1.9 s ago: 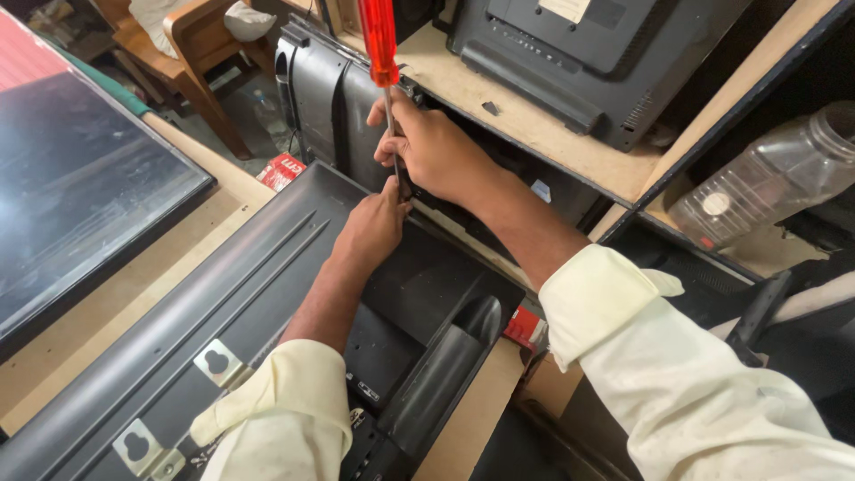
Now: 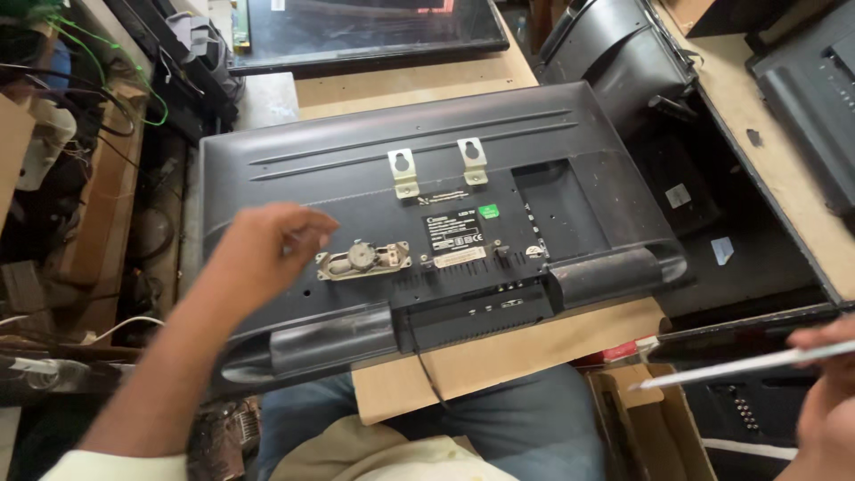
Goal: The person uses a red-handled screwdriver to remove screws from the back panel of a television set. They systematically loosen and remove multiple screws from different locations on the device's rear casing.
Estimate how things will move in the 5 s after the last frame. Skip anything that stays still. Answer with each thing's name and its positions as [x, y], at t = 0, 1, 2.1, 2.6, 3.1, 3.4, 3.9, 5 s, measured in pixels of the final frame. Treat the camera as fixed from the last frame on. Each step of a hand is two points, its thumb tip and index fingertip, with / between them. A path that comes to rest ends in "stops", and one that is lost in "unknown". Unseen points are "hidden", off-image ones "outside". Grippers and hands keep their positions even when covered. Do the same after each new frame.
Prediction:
red-handled screwdriver: [822, 353] outside outside outside [742, 126] [725, 127] [761, 137] [774, 301]
small dark screw: hidden hidden [469, 388] [566, 245] [557, 217] [554, 220] [545, 222] [449, 324]
left hand: [333, 230]/[343, 217] [394, 322]/[396, 303] [454, 395]/[467, 381] [411, 338]/[420, 315] [407, 342]/[411, 330] [405, 341]/[410, 330] [405, 342]/[411, 330] [437, 334]/[447, 312]
right hand: outside/[822, 363] [714, 473]/[744, 450] [718, 468]/[745, 460] [750, 236]/[806, 221] [667, 145]/[703, 125] [657, 150]/[689, 129] [689, 152]/[734, 130] [692, 299]/[728, 270]

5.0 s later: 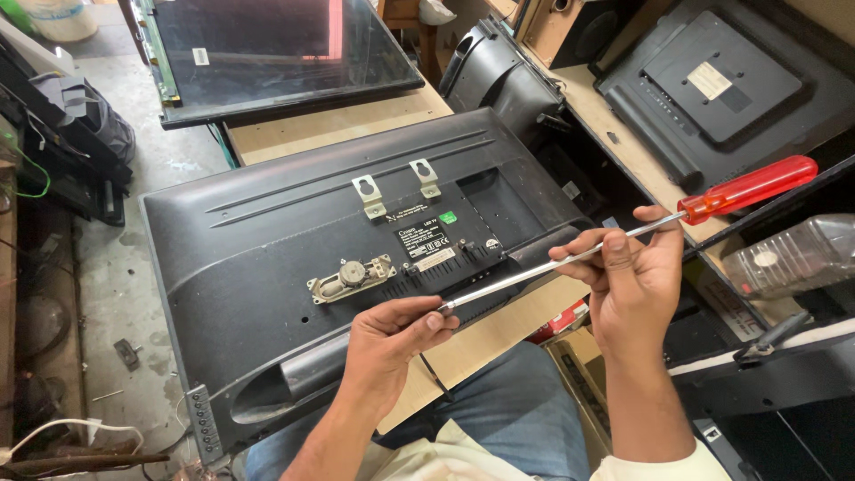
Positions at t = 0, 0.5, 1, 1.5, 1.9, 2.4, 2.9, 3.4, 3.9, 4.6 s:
red-handled screwdriver: [664, 220] [670, 230] [674, 220] [611, 128] [606, 129] [589, 99] [589, 109] [577, 115] [698, 192] [718, 297]
small dark screw: [442, 307] [438, 308] [448, 296] [510, 211] [508, 207] [504, 208] [501, 211] hidden hidden hidden
left hand: [435, 318]/[437, 298] [431, 320]/[429, 309] [436, 323]/[424, 283] [393, 329]/[391, 323] [392, 328]/[393, 322] [387, 327]/[387, 322] [385, 327]/[385, 323] [369, 304]/[373, 288] [369, 262]/[369, 253] [432, 306]/[437, 289]
right hand: [618, 232]/[633, 210] [620, 242]/[637, 219] [616, 236]/[641, 207] [580, 143]/[591, 129] [572, 144]/[582, 130] [539, 131]/[548, 121] [543, 143]/[546, 136] [534, 148]/[536, 141] [623, 194]/[627, 177] [660, 294]/[664, 283]

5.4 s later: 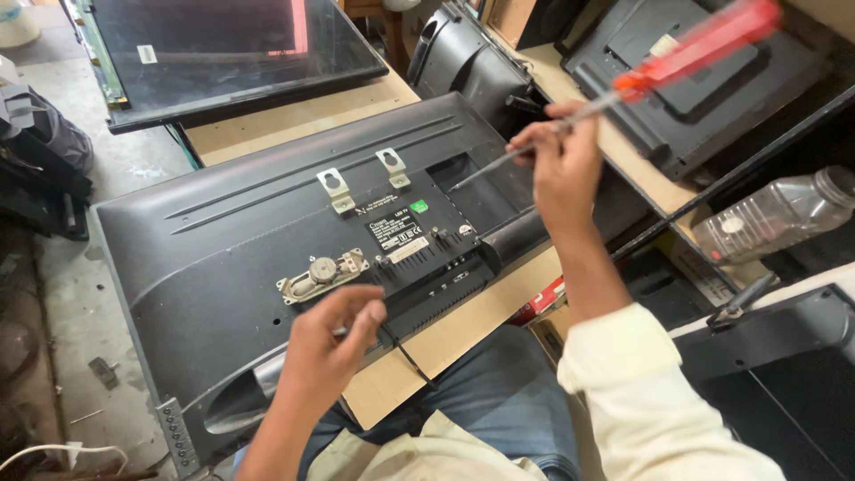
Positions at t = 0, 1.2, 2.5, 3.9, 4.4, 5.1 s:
red-handled screwdriver: [604, 102] [491, 60] [556, 71] [477, 162] [376, 181] [417, 197]
small dark screw: [452, 190] [430, 183] hidden hidden hidden hidden
left hand: [381, 312]/[377, 291] [375, 331]/[379, 324] [323, 234]/[325, 224] [392, 312]/[393, 294] [386, 284]/[377, 274] [374, 290]/[379, 267]
right hand: [540, 123]/[551, 112] [450, 96]/[455, 77] [492, 105]/[512, 89] [439, 225]/[452, 200] [369, 233]/[378, 205] [387, 228]/[387, 216]

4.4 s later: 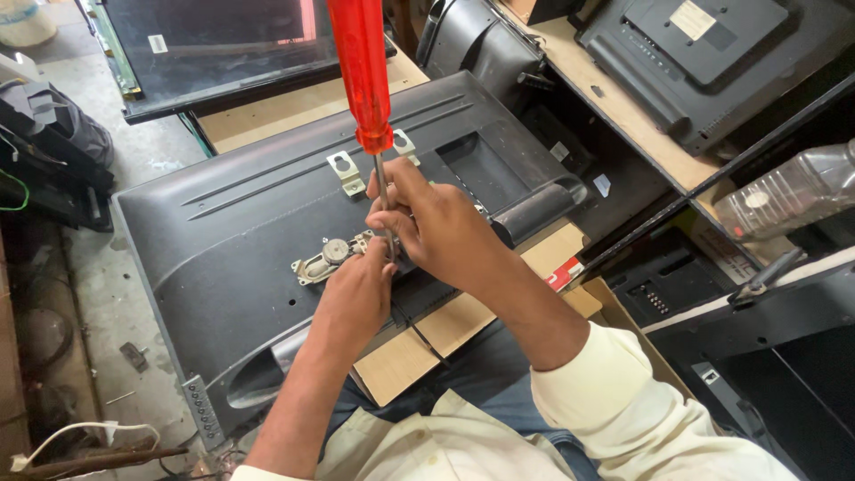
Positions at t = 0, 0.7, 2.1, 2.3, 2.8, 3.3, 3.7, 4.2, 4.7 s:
red-handled screwdriver: [378, 160] [420, 176] [663, 298] [654, 302] [569, 287] [170, 181] [213, 188] [332, 156] [367, 182]
small dark screw: hidden hidden [418, 390] [418, 396] [375, 420] hidden hidden hidden [252, 347]
left hand: [393, 266]/[384, 256] [381, 272]/[385, 249] [399, 397]/[406, 381] [405, 414]/[410, 393] [369, 432]/[370, 411] [272, 300]/[267, 287] [268, 297]/[265, 290] [274, 312]/[267, 294] [255, 357]/[251, 334]
right hand: [373, 213]/[381, 185] [390, 208]/[391, 196] [612, 318]/[619, 291] [603, 326]/[611, 299] [509, 326]/[516, 314] [195, 245]/[177, 223] [207, 239]/[205, 226] [278, 221]/[280, 203] [312, 237]/[324, 217]

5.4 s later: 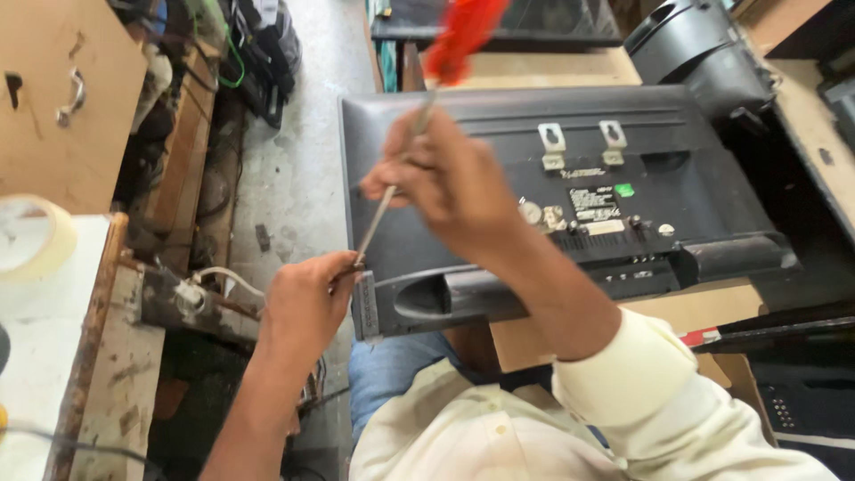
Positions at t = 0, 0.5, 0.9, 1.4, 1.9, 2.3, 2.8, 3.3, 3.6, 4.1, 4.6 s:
red-handled screwdriver: [430, 98] [311, 79] [303, 84] [340, 75] [340, 85] [615, 35] outside outside outside [791, 233] outside
small dark screw: hidden hidden hidden hidden hidden hidden hidden hidden [553, 333] [490, 279] hidden
left hand: [357, 273]/[357, 259] [359, 184]/[346, 162] [354, 186]/[348, 169] [357, 170]/[353, 166] [355, 169]/[352, 167] [433, 220]/[441, 197] [534, 238]/[543, 221] [528, 273]/[532, 263] [543, 339]/[547, 325] [481, 282]/[484, 273] [570, 161]/[572, 152]
right hand: [392, 165]/[393, 152] [324, 119]/[319, 105] [320, 126]/[310, 109] [317, 108]/[316, 80] [330, 124]/[331, 112] [550, 74]/[551, 48] outside [833, 385]/outside [808, 373]/[834, 381] [718, 248]/[739, 219] [778, 12]/[816, 3]

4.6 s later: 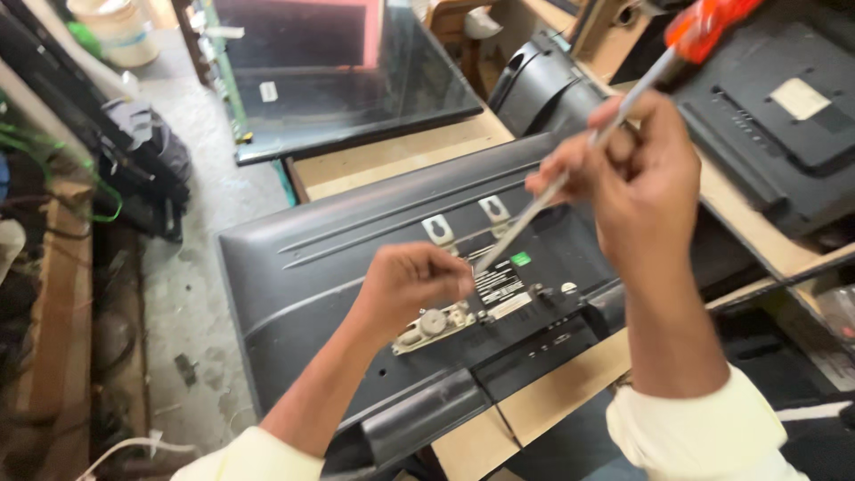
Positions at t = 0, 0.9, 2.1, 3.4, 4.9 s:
red-handled screwdriver: [657, 69] [574, 56] [504, 131] [505, 131] [854, 452]
left hand: [459, 277]/[459, 266] [488, 243]/[491, 220] [474, 234]/[464, 232] [477, 245]/[467, 231] [459, 320]/[458, 313]
right hand: [588, 138]/[616, 126] [537, 125]/[541, 113] [477, 167]/[488, 154] [486, 177]/[487, 168] [774, 440]/[773, 426]

